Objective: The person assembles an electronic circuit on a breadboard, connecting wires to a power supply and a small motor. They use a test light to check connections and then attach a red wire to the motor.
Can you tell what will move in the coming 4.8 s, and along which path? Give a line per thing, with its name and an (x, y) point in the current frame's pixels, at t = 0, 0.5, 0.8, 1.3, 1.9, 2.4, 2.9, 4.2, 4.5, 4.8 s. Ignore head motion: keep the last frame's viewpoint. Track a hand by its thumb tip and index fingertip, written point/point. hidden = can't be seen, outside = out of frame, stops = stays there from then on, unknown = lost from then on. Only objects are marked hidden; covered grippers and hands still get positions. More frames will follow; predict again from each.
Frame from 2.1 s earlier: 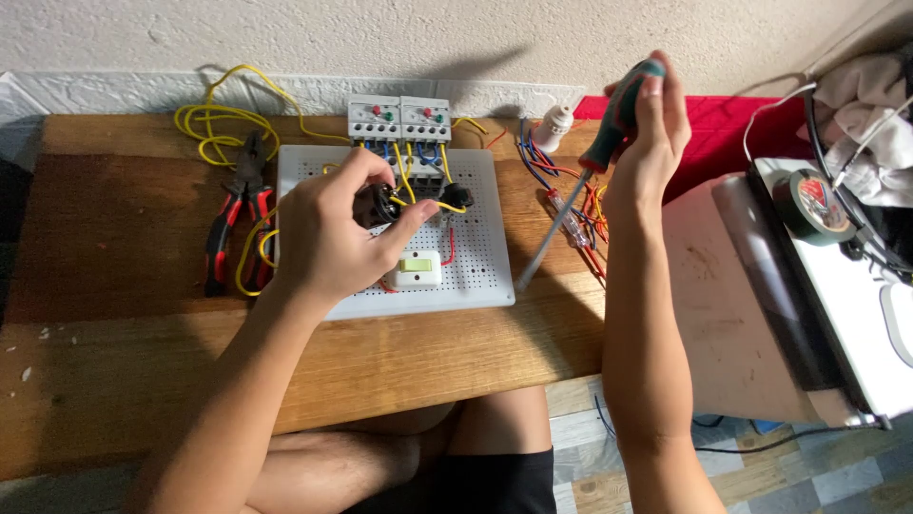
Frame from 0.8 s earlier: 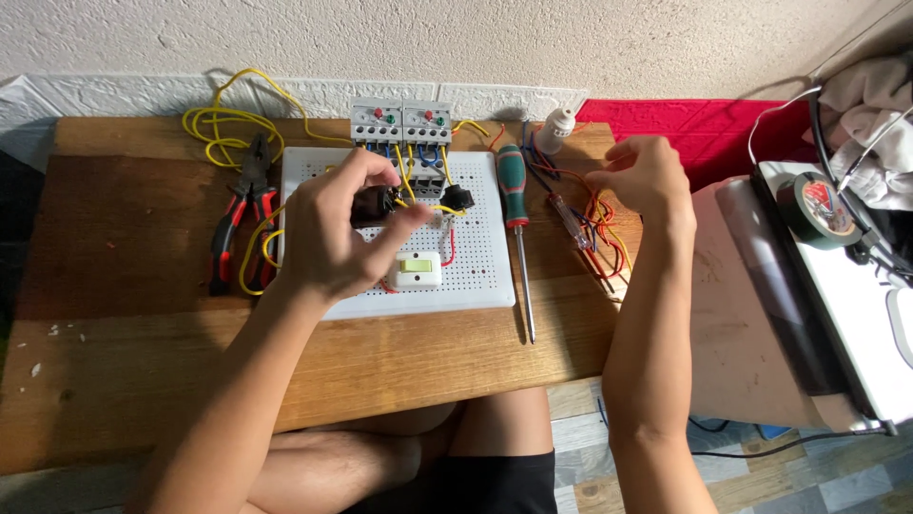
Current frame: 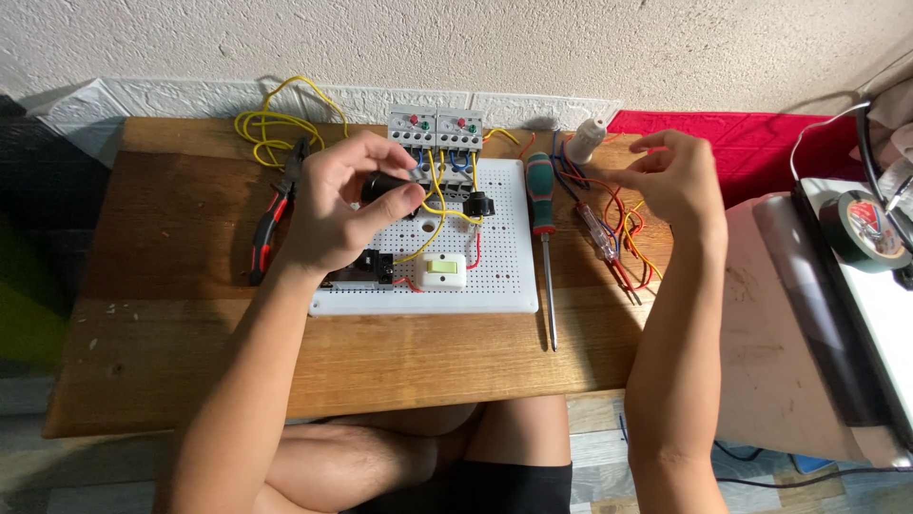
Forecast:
round black socket: (388, 194) (374, 205) (389, 238) stops
short red wire: (582, 177) (590, 162) (495, 197) (434, 216) (423, 222) (426, 222) (433, 216) (436, 219) stops
left hand: (421, 190)/(413, 170) (396, 185)/(404, 178) (447, 215)/(448, 196) (449, 214)/(450, 227) (439, 215)/(442, 227) (440, 216)/(444, 225) (440, 210)/(443, 223) (435, 219)/(441, 227) stops
right hand: (610, 180)/(631, 151) (611, 133)/(636, 110) (527, 166)/(552, 137) (478, 196)/(487, 174) (468, 194)/(468, 185) (470, 197)/(466, 202) (470, 201)/(469, 200) (644, 173)/(656, 150) (604, 181)/(612, 160) (619, 166)/(626, 137)

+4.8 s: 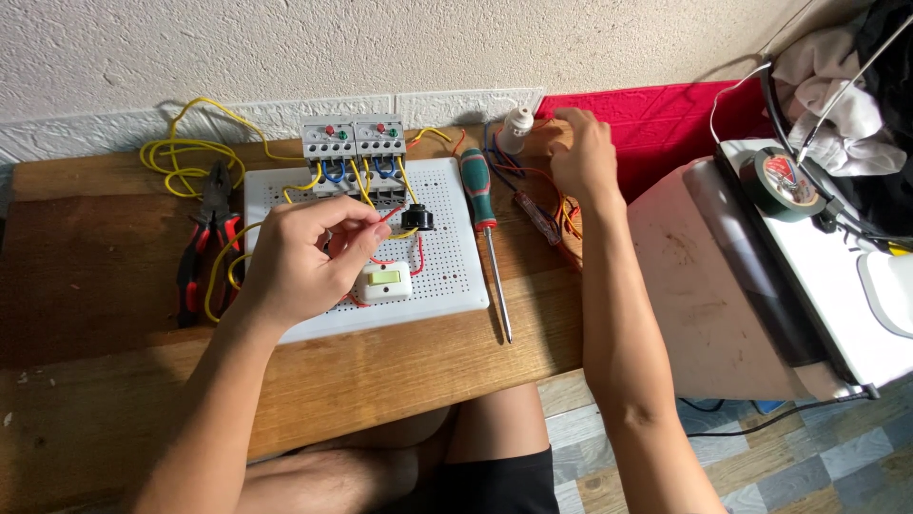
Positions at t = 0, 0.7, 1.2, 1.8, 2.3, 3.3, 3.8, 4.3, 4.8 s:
short red wire: (371, 228) (371, 225) (398, 245) (421, 297) (447, 313) (457, 325) stops
longer orange-red wire: (542, 124) (514, 90) (463, 71) (387, 126) (425, 85) (371, 242) (342, 272) stops
left hand: (372, 224)/(381, 230) (385, 226)/(378, 233) (401, 245)/(410, 249) (429, 294)/(429, 305) (450, 313)/(455, 322) (406, 233)/(417, 239) (395, 226)/(405, 265) (403, 226)/(407, 263) (404, 232)/(412, 242)
right hand: (554, 147)/(556, 119) (547, 105)/(550, 89) (518, 98)/(530, 74) (456, 140)/(465, 119) (490, 116)/(508, 94) (403, 227)/(401, 221) (419, 210)/(410, 207) (418, 212)/(395, 219) (404, 211)/(391, 217)

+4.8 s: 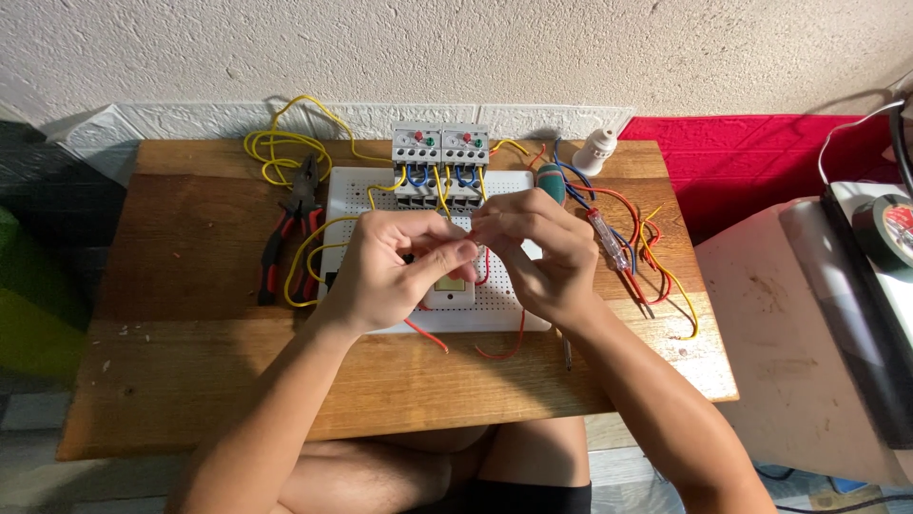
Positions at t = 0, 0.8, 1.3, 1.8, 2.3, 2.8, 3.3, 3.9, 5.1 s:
longer orange-red wire: (411, 286) (391, 266) (408, 222) (446, 247) (403, 189) (405, 180) (415, 183) (417, 226) (403, 159)
left hand: (475, 246)/(481, 258) (417, 183)/(428, 189) (401, 180)/(401, 188) (467, 240)/(473, 235) (422, 199)/(415, 196) (424, 198)/(417, 199) (428, 199)/(429, 196) (422, 212)/(436, 209) (420, 191)/(423, 196)
right hand: (478, 226)/(465, 231) (482, 240)/(465, 241) (458, 242)/(449, 237) (462, 254)/(469, 280) (471, 230)/(469, 215) (488, 208)/(490, 204) (494, 206)/(492, 213) (476, 257)/(466, 263) (492, 199)/(487, 200)

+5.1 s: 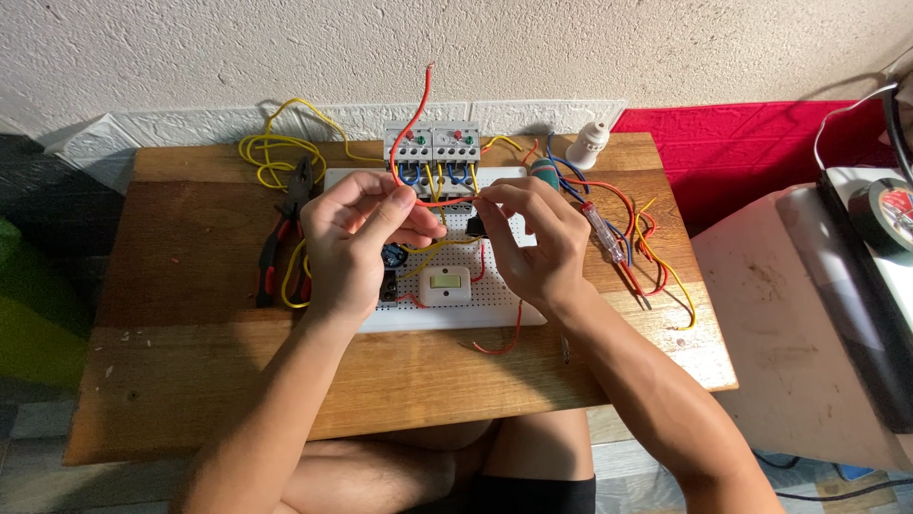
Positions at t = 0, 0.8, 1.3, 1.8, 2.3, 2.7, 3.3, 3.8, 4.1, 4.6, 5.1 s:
green-handled screwdriver: (551, 243) (551, 243) (551, 243) (551, 243) (551, 243) (551, 243) (551, 243) (551, 243) (551, 243) (551, 243) (573, 235)
longer orange-red wire: (394, 160) (415, 199) (373, 171) (384, 159) (397, 163) (407, 175) (345, 160) (380, 184) (443, 174) (522, 161) (510, 178)
small black motor: (476, 226) (476, 226) (476, 226) (476, 226) (476, 226) (476, 226) (480, 218) (450, 216) (463, 229) (479, 233) hidden
left hand: (411, 191)/(415, 196) (407, 192)/(418, 193) (381, 182)/(387, 185) (397, 184)/(401, 188) (409, 188)/(413, 196) (413, 194)/(415, 191) (372, 171)/(381, 171) (402, 190)/(396, 183) (479, 172)/(481, 173) (511, 161)/(514, 161) (503, 178)/(507, 181)
right hand: (484, 197)/(479, 198) (486, 223)/(481, 231) (462, 228)/(458, 210) (484, 201)/(478, 197) (483, 198)/(482, 205) (480, 205)/(480, 213) (507, 215)/(490, 207) (474, 230)/(464, 221) (475, 227)/(469, 223) (536, 198)/(563, 178) (547, 181)/(562, 157)

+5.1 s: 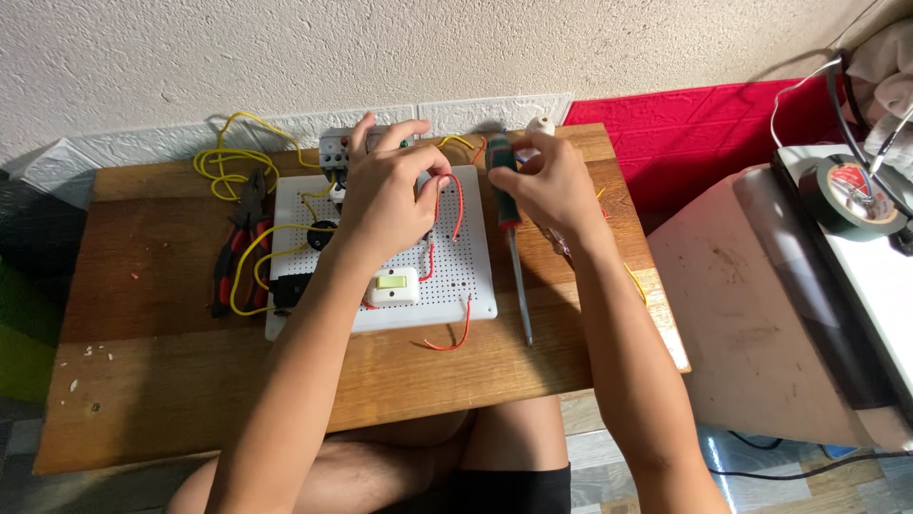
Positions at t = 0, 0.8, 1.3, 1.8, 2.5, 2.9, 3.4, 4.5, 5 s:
longer orange-red wire: (451, 177) (467, 170) (465, 169) (464, 156) (446, 165) (469, 162) (509, 158) (487, 171) (485, 166)
clear test light screwdriver with red cap: (562, 246) (562, 246) (560, 221) (479, 206) (449, 191) (451, 197) (424, 188) (431, 165) (435, 171)
left hand: (445, 178)/(447, 180) (443, 182)/(456, 185) (441, 181)/(454, 186) (452, 179)/(458, 177) (462, 189)/(457, 203) (482, 202)/(464, 215) (452, 175)/(449, 199) (447, 168)/(446, 155) (449, 173)/(449, 164)
right hand: (490, 178)/(507, 153) (521, 196)/(544, 173) (536, 189)/(549, 174) (494, 163)/(494, 148) (459, 162)/(468, 154) (451, 158)/(446, 147) (501, 130)/(500, 124) (487, 150)/(471, 147) (480, 149)/(465, 146)

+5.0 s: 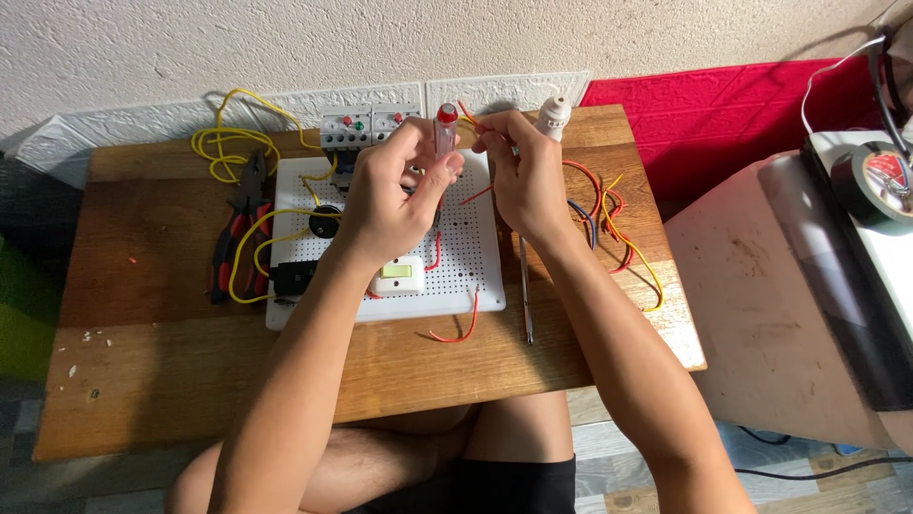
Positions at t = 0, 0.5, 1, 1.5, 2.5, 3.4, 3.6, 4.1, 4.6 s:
longer orange-red wire: (496, 150) (489, 150) (488, 159) (487, 162) (488, 147) (497, 130) (470, 141) (469, 159) (468, 163)
clear test light screwdriver with red cap: (444, 154) (437, 164) (438, 165) (425, 167) (424, 166) (428, 162) stops
left hand: (458, 157)/(458, 147) (449, 163)/(439, 133) (464, 162)/(463, 99) (452, 149)/(444, 108) (427, 144)/(448, 104) (454, 149)/(442, 108) (438, 146)/(450, 100) (435, 151)/(444, 96) (435, 150)/(444, 94)
right hand: (491, 131)/(475, 127) (484, 136)/(470, 133) (478, 139)/(464, 138) (469, 167)/(455, 144) (479, 176)/(472, 155) (481, 146)/(483, 139) (455, 152)/(460, 148) stops

